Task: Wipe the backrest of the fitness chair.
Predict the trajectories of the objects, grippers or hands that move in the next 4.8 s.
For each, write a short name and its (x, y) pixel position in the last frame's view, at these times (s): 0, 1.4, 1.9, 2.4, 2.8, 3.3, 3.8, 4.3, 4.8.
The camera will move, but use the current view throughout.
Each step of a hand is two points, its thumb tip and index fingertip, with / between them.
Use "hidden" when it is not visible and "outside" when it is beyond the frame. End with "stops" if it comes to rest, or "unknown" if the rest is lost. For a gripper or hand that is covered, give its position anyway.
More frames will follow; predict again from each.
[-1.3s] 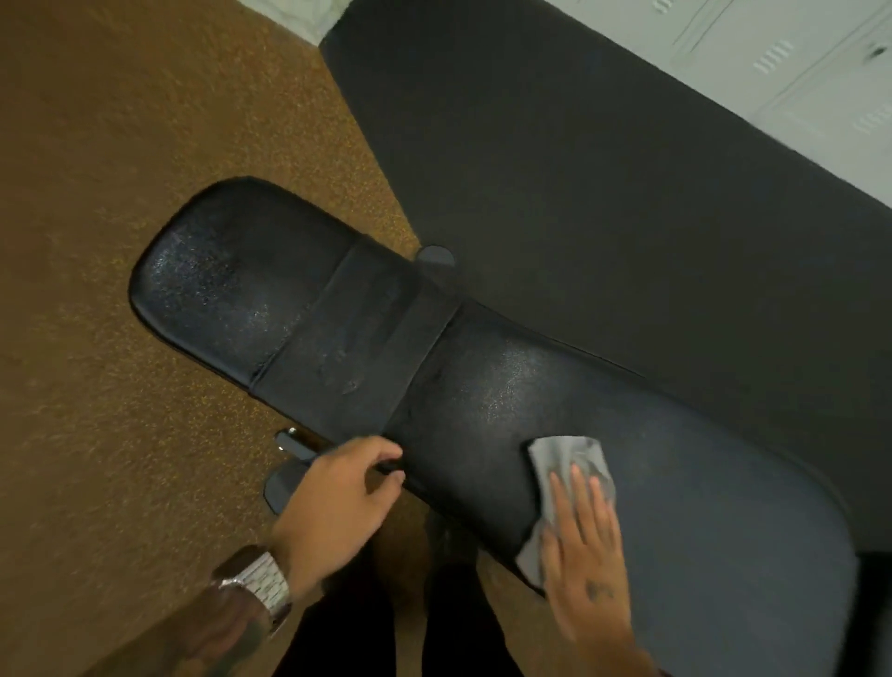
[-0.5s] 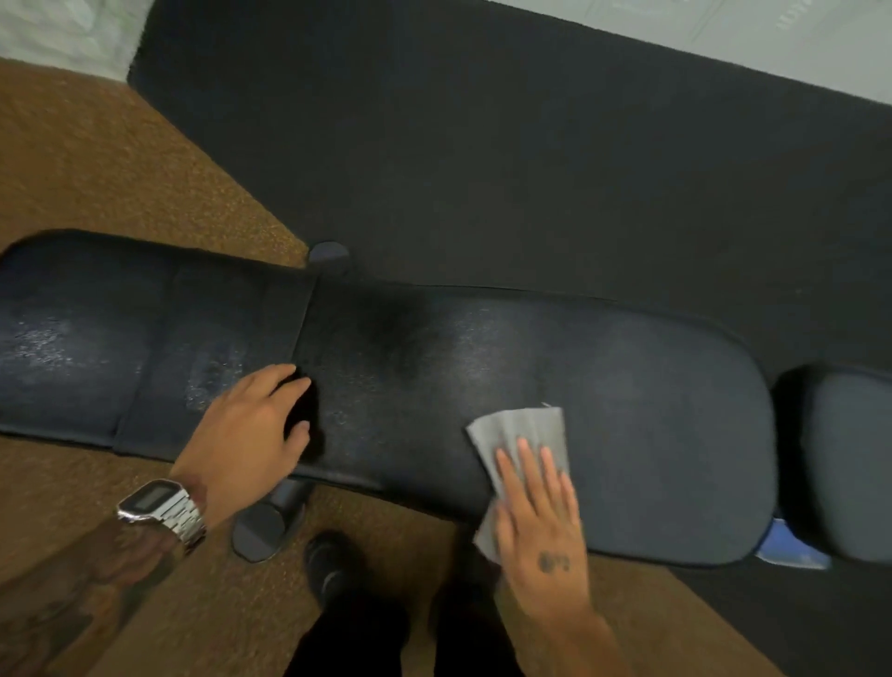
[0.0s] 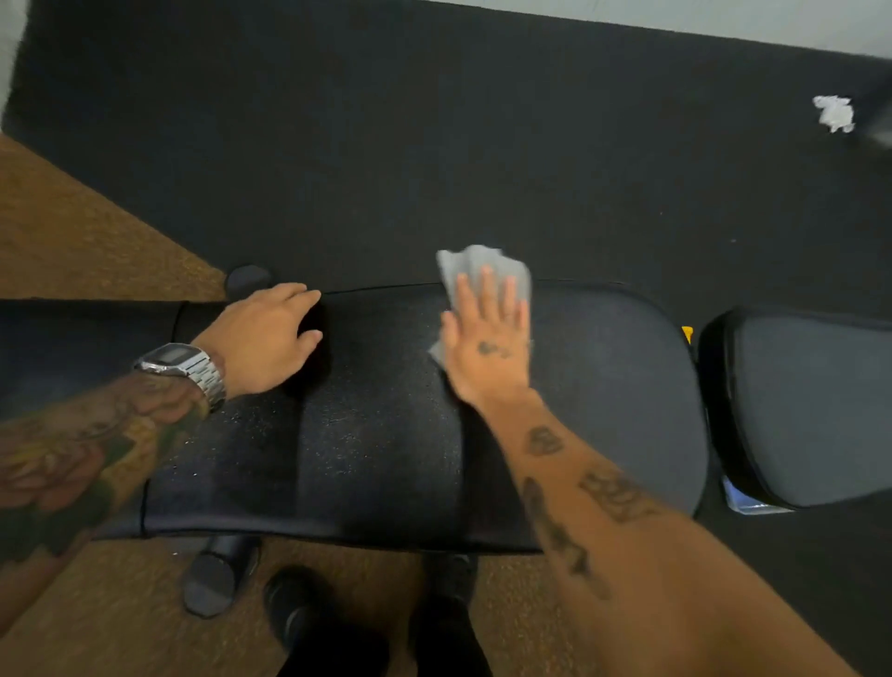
gray towel: (481, 300) (550, 286) (699, 464) (641, 310) (309, 343) (424, 337) (168, 395) (183, 338) (81, 463)
left hand: (316, 332)/(314, 287) (477, 274)/(467, 282) (473, 280)/(465, 281) (391, 283)/(376, 285) (225, 333)/(213, 316) (11, 513)/outside outside/(3, 544) outside/(2, 542) outside
right hand: (454, 315)/(466, 278) (556, 296)/(549, 273) (705, 456)/(718, 439) (613, 325)/(635, 305) (289, 381)/(283, 335) (413, 364)/(416, 321) (148, 444)/(149, 388) (185, 359)/(186, 320) (117, 482)/(74, 452)

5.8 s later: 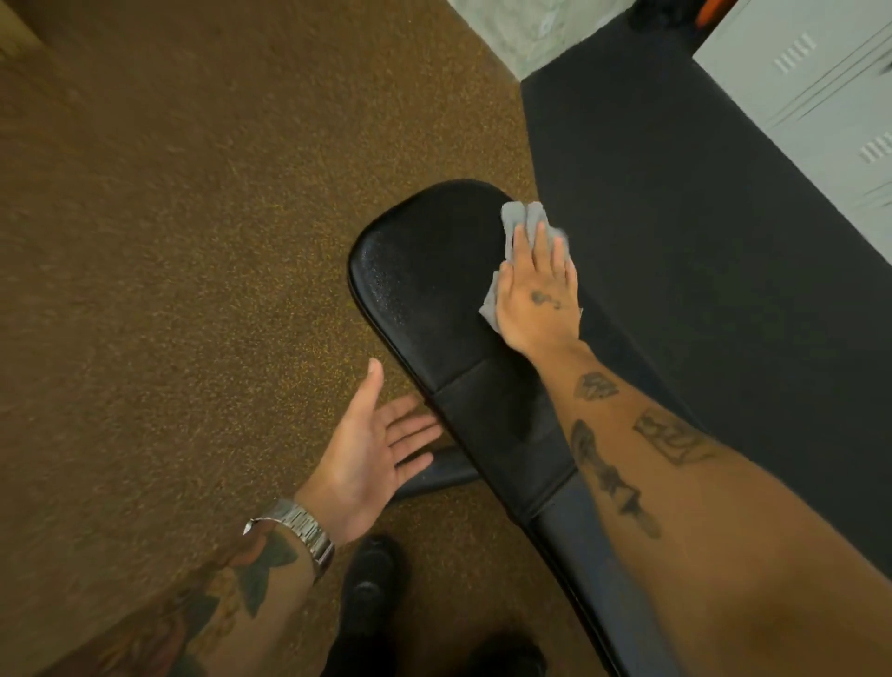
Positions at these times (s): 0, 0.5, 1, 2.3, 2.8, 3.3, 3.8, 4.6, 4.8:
gray towel: (524, 258) (481, 269) (357, 273) (546, 271) (509, 395) (668, 390) (552, 465) (736, 668) (861, 637)
left hand: (379, 359)/(420, 399) (296, 266)/(353, 317) (272, 289)/(330, 329) (338, 309)/(381, 347) (414, 382)/(434, 413) (462, 425)/(480, 455) (477, 442)/(486, 466) (584, 541)/(602, 474) (626, 548)/(650, 481)
right hand: (512, 270)/(527, 232) (475, 289)/(472, 250) (356, 276)/(341, 264) (547, 260)/(551, 270) (501, 438)/(500, 383) (669, 393)/(669, 376) (562, 503)/(550, 448) outside/(720, 639) (827, 658)/(843, 624)

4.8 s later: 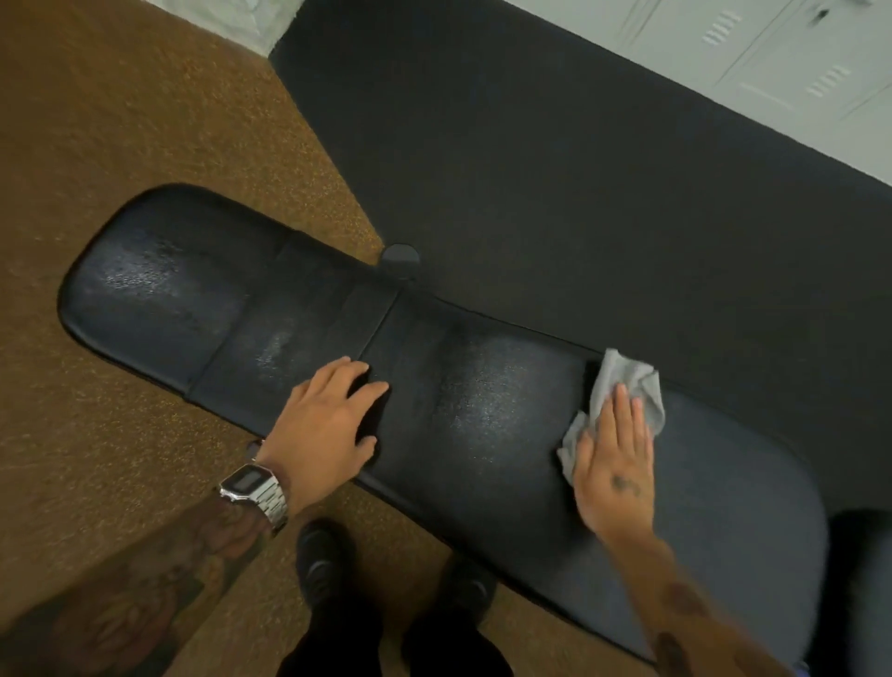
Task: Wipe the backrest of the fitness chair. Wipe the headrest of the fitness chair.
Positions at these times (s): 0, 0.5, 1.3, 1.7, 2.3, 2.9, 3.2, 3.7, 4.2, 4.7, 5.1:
gray towel: (613, 408) (478, 442) (598, 368) (796, 473) outside outside outside outside outside outside outside
left hand: (380, 435)/(388, 373) (422, 417)/(423, 361) (581, 398)/(581, 343) (677, 433)/(674, 381) (838, 620)/(838, 568) outside outside outside outside outside outside
right hand: (590, 436)/(608, 404) (455, 483)/(462, 431) (582, 380)/(585, 342) (809, 479)/(814, 464) outside outside outside (879, 658)/(888, 606) outside outside outside

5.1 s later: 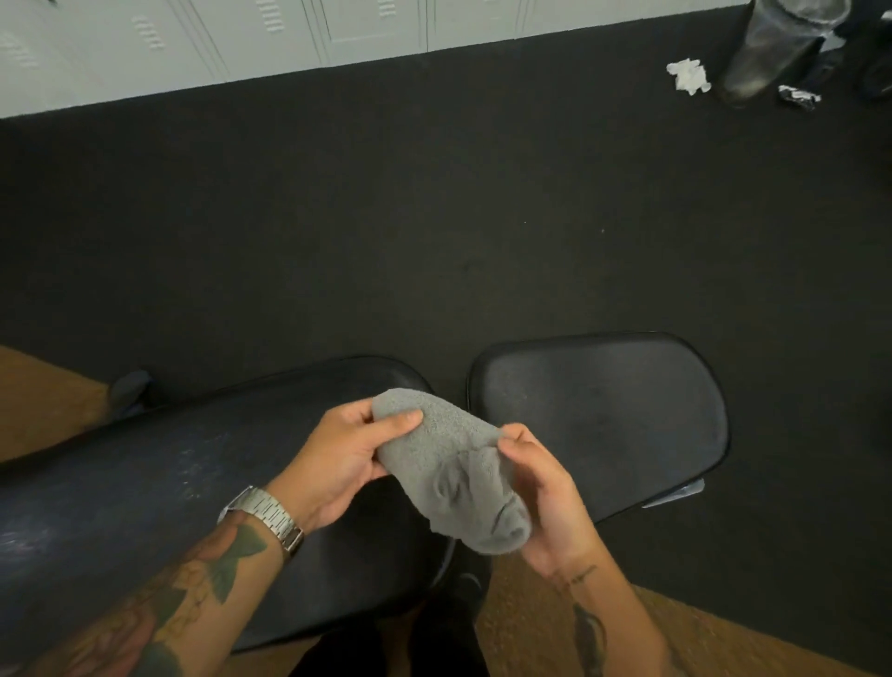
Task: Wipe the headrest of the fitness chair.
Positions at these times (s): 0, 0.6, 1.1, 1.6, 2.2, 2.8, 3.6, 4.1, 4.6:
gray towel: (452, 468) (414, 355) (391, 380) (387, 339) (449, 388) (565, 332) (562, 435) (567, 338) (666, 420)
left hand: (419, 420)/(426, 406) (397, 361)/(404, 343) (373, 303)/(390, 284) (370, 284)/(392, 267) (428, 422)/(379, 294) (519, 355)/(518, 342) (489, 389)/(476, 388) (454, 353)/(468, 392) (445, 342)/(457, 390)
right hand: (494, 442)/(498, 454) (451, 358)/(454, 303) (443, 413)/(444, 403) (439, 439)/(439, 372) (472, 352)/(484, 351) (607, 352)/(602, 331) (541, 452)/(571, 406) (549, 347)/(567, 314) (656, 434)/(669, 396)

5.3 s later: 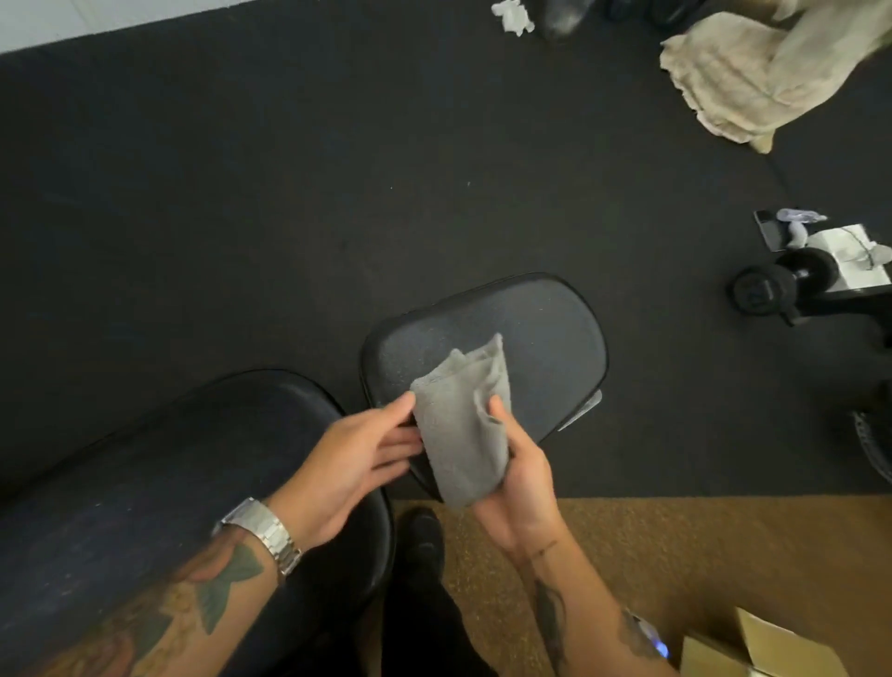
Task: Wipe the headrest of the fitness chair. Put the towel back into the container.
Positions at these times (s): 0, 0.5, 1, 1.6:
gray towel: (463, 419) (643, 467) (652, 435) (575, 402)
left hand: (414, 402)/(426, 415) (642, 447)/(634, 446) (628, 429)/(639, 419) (573, 419)/(567, 411)
right hand: (485, 400)/(450, 382) (665, 471)/(643, 446) (666, 438)/(664, 426) (593, 395)/(584, 385)

